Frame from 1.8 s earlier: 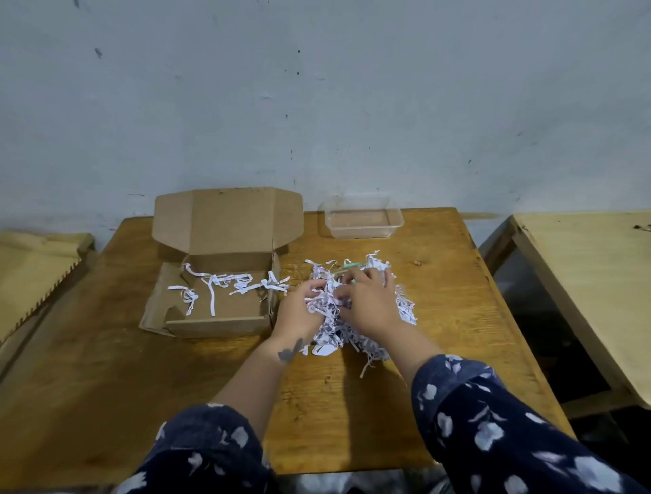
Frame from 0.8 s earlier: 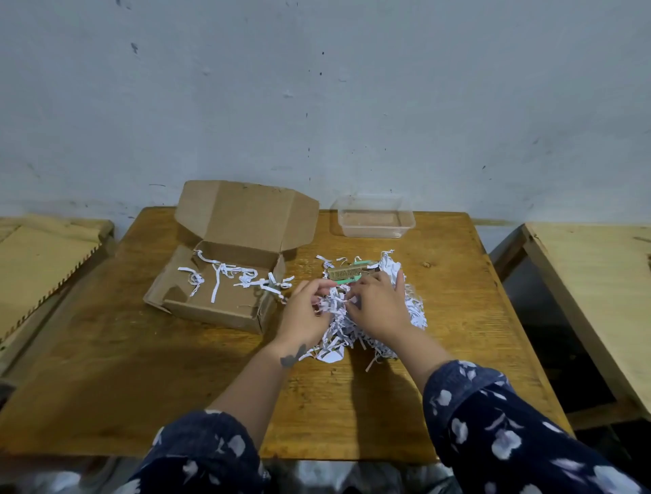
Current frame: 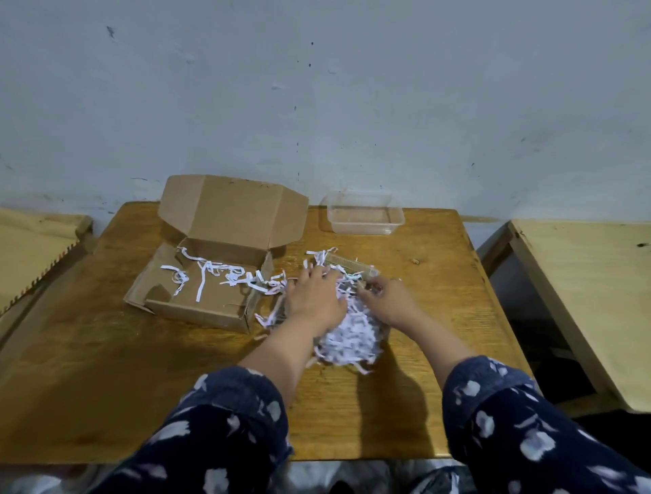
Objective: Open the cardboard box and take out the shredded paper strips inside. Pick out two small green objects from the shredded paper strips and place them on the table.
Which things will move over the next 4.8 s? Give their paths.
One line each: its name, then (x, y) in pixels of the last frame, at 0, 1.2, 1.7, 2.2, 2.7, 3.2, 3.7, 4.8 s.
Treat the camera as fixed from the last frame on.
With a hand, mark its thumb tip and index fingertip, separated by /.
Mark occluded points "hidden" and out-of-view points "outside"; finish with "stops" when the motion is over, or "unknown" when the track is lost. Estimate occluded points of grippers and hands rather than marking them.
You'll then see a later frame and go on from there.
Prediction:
pile of shredded white paper: (344, 321) (335, 313) (334, 315) (323, 322) (326, 321) (343, 322) (342, 326) (334, 313)
small mint-green bottle on cardboard backing: (349, 267) (349, 267) (349, 267) (343, 280) (364, 277) (423, 257) (378, 268) (458, 272)
left hand: (346, 292)/(339, 269) (349, 295)/(339, 263) (347, 294)/(339, 259) (333, 304)/(305, 271) (333, 307)/(308, 280) (344, 302)/(329, 269) (362, 265)/(356, 243) (386, 304)/(368, 261)
right hand: (357, 287)/(364, 280) (429, 267)/(433, 265) (428, 281)/(434, 262) (340, 287)/(340, 274) (377, 262)/(379, 253) (444, 230)/(436, 241) (384, 255)/(375, 261) (450, 275)/(466, 269)

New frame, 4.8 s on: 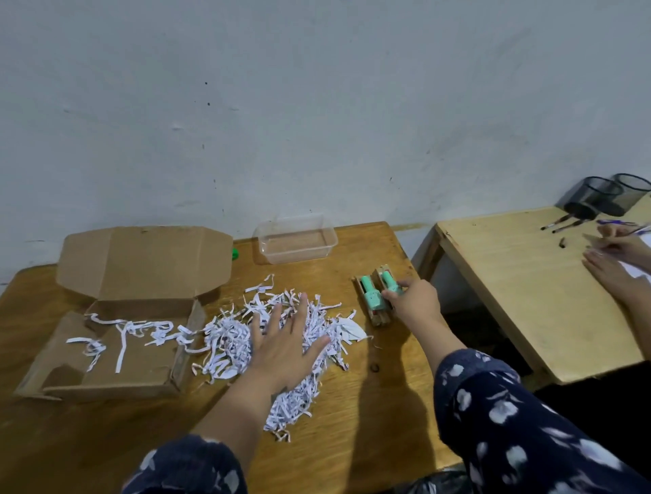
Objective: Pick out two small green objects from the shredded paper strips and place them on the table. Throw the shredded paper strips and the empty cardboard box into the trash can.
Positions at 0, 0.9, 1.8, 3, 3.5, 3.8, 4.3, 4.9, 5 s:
pile of shredded white paper: (277, 351) (272, 361) (368, 345) outside stops
small white paper scrap: hidden hidden (245, 286) (245, 286) (245, 286) (245, 286) (245, 286) (244, 289) (260, 299)
left hand: (326, 332)/(303, 291) (268, 347)/(242, 314) (347, 393)/(354, 317) outside outside (481, 455)/(469, 412) (274, 387)/(270, 355) (242, 367)/(231, 332) (241, 366)/(232, 331)
right hand: (385, 289)/(399, 280) (275, 375)/(274, 294) (371, 373)/(381, 330) outside outside (500, 449)/(492, 419) (347, 373)/(361, 341) (238, 299)/(245, 278) (227, 298)/(239, 277)

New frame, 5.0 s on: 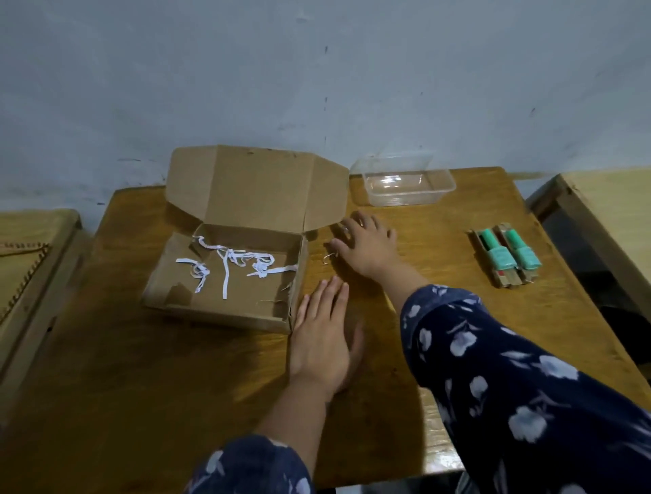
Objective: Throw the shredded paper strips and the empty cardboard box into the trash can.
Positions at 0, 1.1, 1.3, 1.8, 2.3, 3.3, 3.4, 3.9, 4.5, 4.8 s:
open cardboard box: (247, 240) (247, 240) (247, 240) (247, 240) (247, 240) (247, 240) (247, 240) (247, 240) (252, 243) (260, 239)
small white paper scrap: (368, 243) outside outside hidden hidden hidden hidden hidden hidden hidden
left hand: (360, 313)/(344, 275) (566, 390)/(566, 350) (607, 416)/(604, 370) (598, 413)/(593, 368) (584, 394)/(567, 334) (562, 405)/(547, 344) (562, 405)/(546, 343) (487, 378)/(490, 342) (191, 256)/(191, 224) (196, 242)/(192, 212)
right hand: (332, 238)/(340, 217) outside outside outside outside outside outside (630, 435)/(600, 417) (327, 262)/(336, 233) (298, 250)/(314, 215)

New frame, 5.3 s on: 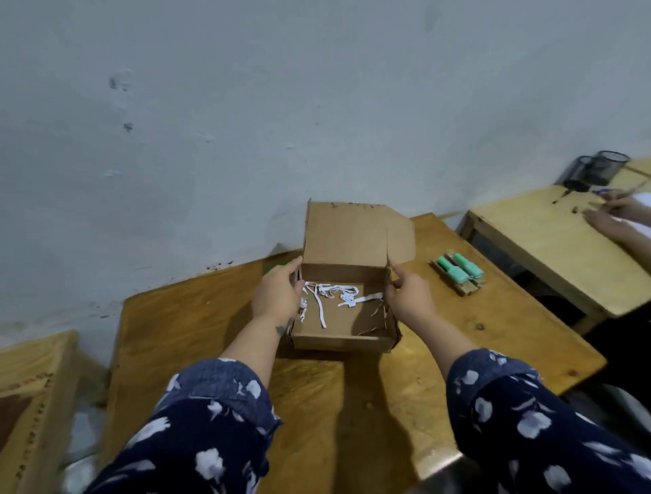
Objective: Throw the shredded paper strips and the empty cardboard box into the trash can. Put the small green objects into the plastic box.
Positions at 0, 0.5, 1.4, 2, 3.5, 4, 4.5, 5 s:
open cardboard box: (347, 280) (630, 345) outside outside hidden hidden hidden hidden
small mint-green bottle on cardboard backing: (456, 275) (456, 275) hidden hidden (431, 252) (393, 212) (356, 247) (370, 237)
small mint-green bottle on cardboard backing: (468, 267) (468, 267) hidden hidden (440, 246) (395, 203) (352, 238) (364, 228)
left hand: (301, 275)/(300, 251) (557, 324)/(557, 295) outside/(565, 492) outside/(595, 477) (368, 239)/(340, 226) (364, 242)/(336, 229) (364, 244)/(335, 233) (366, 231)/(334, 218)
right hand: (391, 281)/(393, 254) outside outside outside (431, 264)/(443, 245) (401, 223)/(393, 199) (360, 246)/(348, 236) (364, 224)/(358, 212)

